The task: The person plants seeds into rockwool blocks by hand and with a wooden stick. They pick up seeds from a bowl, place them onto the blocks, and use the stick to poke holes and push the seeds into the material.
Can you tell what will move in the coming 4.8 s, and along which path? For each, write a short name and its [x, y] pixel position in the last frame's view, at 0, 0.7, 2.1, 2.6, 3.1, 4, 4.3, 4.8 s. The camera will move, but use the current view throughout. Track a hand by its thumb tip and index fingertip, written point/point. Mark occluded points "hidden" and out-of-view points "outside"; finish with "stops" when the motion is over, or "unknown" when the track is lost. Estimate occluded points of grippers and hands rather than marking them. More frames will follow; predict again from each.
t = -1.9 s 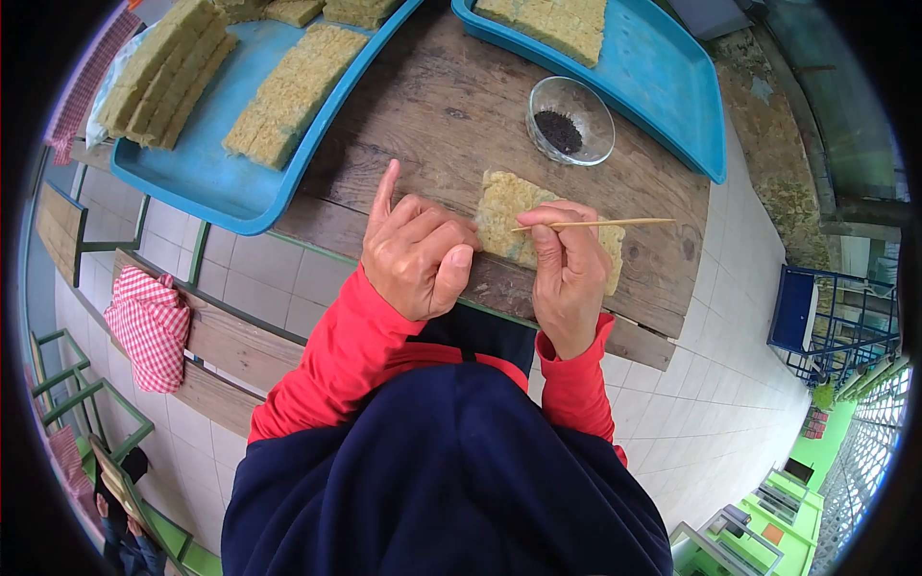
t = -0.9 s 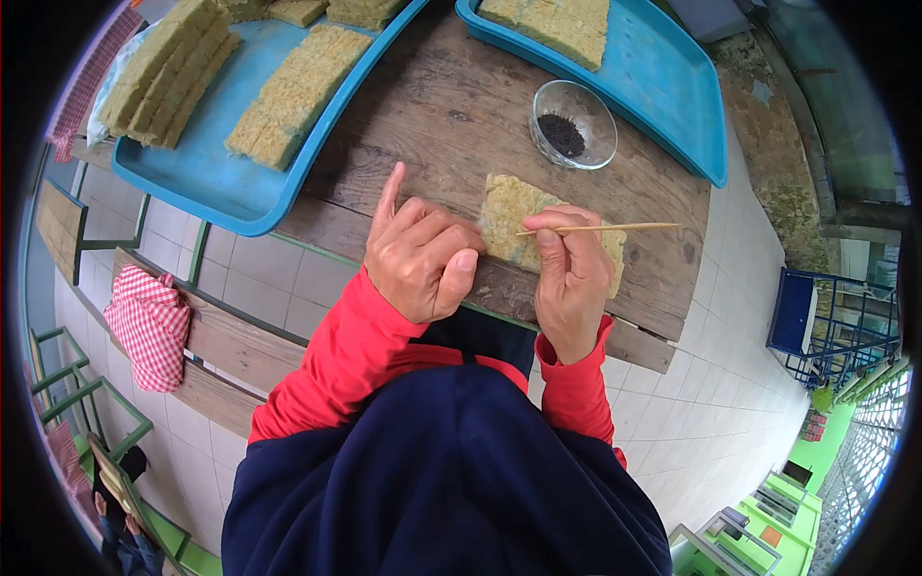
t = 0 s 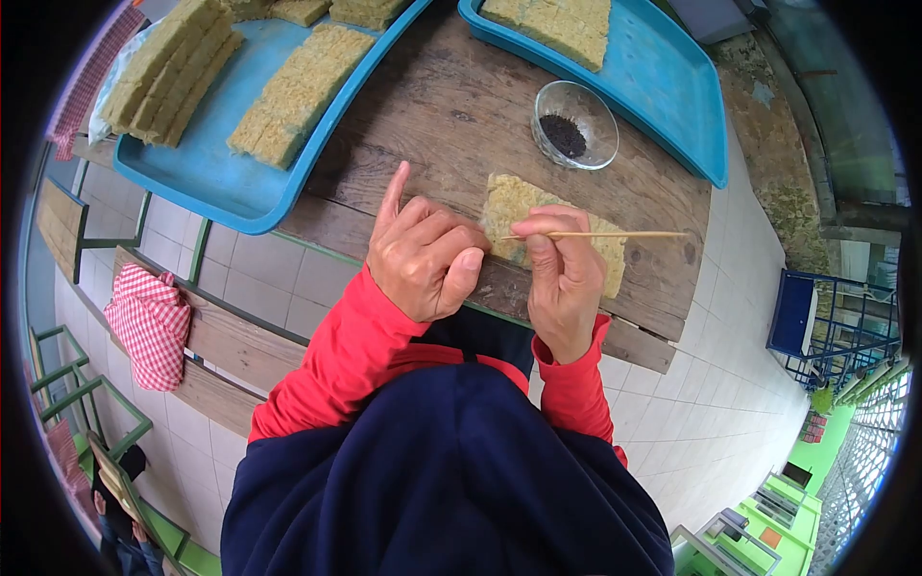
thin wooden skewer stick: [596, 235] [600, 233] [581, 241] [572, 241] [579, 242] [657, 255] [708, 264] [676, 254]
left hand: [484, 244]/[473, 248] [479, 245]/[466, 247] [480, 244]/[465, 249] [481, 244]/[466, 249] [480, 243]/[466, 248] [470, 237]/[471, 246] [490, 258]/[494, 246] [570, 321]/[593, 287]
right hand: [526, 228]/[518, 226] [527, 228]/[520, 226] [507, 235]/[506, 229] [502, 235]/[500, 228] [506, 236]/[504, 229] [595, 240]/[586, 235] [670, 249]/[659, 240] [636, 240]/[630, 236]

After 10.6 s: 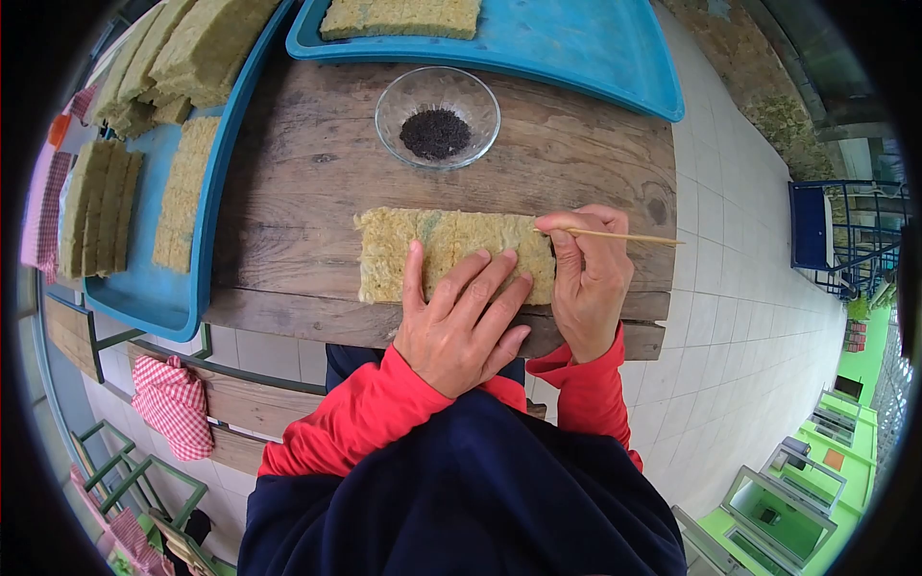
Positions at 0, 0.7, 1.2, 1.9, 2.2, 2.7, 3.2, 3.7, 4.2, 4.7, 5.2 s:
thin wooden skewer stick: [609, 235] [657, 254] [628, 286] [393, 104] [390, 116] [398, 108] [380, 248] [361, 249] [389, 224] [391, 222] [436, 227]
right hand: [547, 226]/[541, 223] [627, 255]/[603, 243] [594, 293]/[569, 284] [440, 111]/[448, 113] [432, 123]/[439, 125] [437, 111]/[452, 116] [421, 277]/[427, 274] [402, 273]/[405, 265] [428, 249]/[423, 240] [426, 250]/[424, 244] [466, 264]/[467, 256]

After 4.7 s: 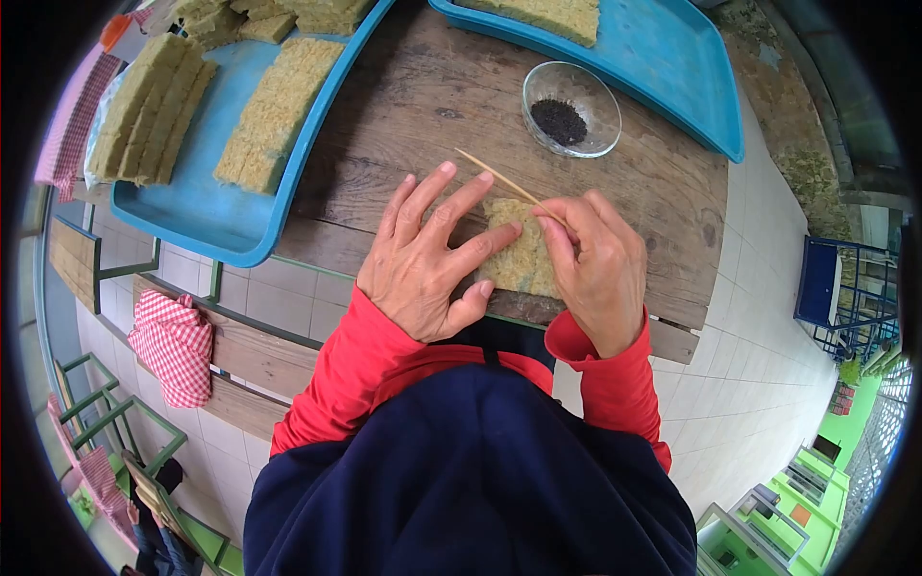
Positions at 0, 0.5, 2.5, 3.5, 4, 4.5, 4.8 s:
thin wooden skewer stick: [517, 189] [555, 203] [555, 192] [586, 199] [572, 218] [590, 213] [617, 144]
left hand: [497, 283]/[504, 229] [488, 274]/[488, 221] [487, 270]/[479, 222] stops
right hand: [545, 222]/[546, 216] [575, 242]/[579, 235] [577, 229]/[572, 220] [599, 237]/[598, 230] [594, 252]/[588, 243] [603, 251]/[600, 242] [641, 186]/[637, 183]

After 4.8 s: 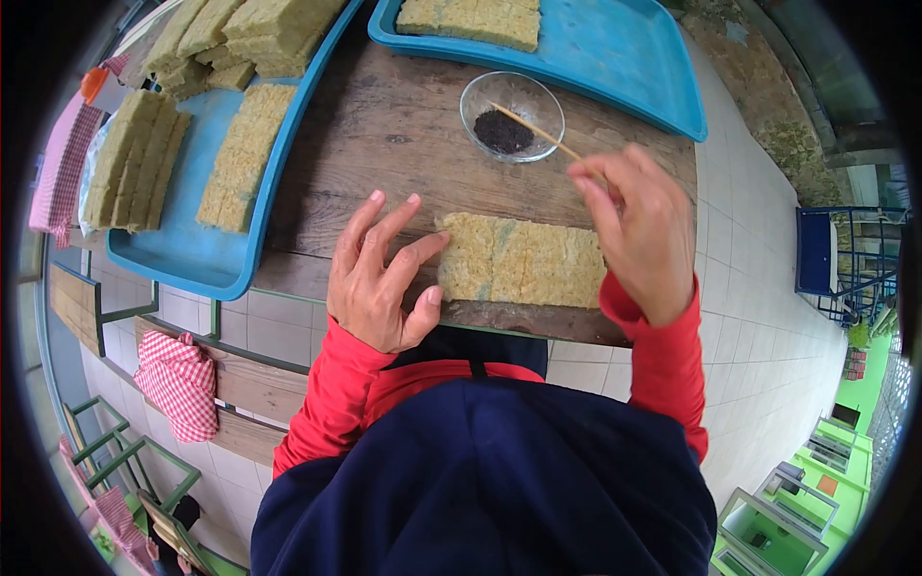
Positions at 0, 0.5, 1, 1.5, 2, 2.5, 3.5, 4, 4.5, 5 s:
thin wooden skewer stick: [555, 143] [472, 104] [514, 126] [534, 218] [635, 173] [697, 296] [628, 249] [616, 245] [665, 255] [639, 240]
left hand: [441, 284]/[432, 239] [438, 282]/[431, 242] [437, 283]/[429, 241] [434, 284]/[428, 238] [434, 285]/[427, 240] [442, 295]/[434, 254] [438, 298]/[442, 264] stops
right hand: [585, 180]/[582, 178] [517, 117]/[519, 118] [563, 154]/[568, 154] [566, 237]/[568, 233] [619, 212]/[609, 217] [668, 251]/[635, 259] [558, 247]/[558, 247] [553, 248]/[551, 242] [584, 243]/[578, 236] [579, 235]/[575, 226]

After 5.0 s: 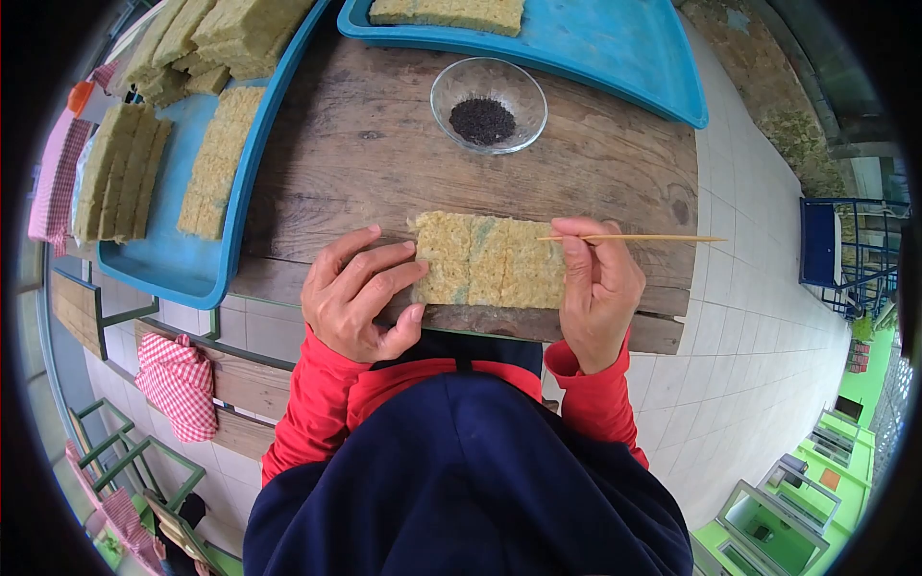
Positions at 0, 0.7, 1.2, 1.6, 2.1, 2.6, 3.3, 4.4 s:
thin wooden skewer stick: [631, 238] [620, 241] [621, 245] [629, 247] [637, 246] [628, 242] [616, 234] [591, 226]
right hand: [564, 232]/[560, 223] [555, 234]/[551, 227] [557, 233]/[553, 229] [563, 232]/[560, 227] [567, 233]/[562, 226] [562, 232]/[557, 225] [558, 230]/[553, 221] [523, 225]/[518, 216]

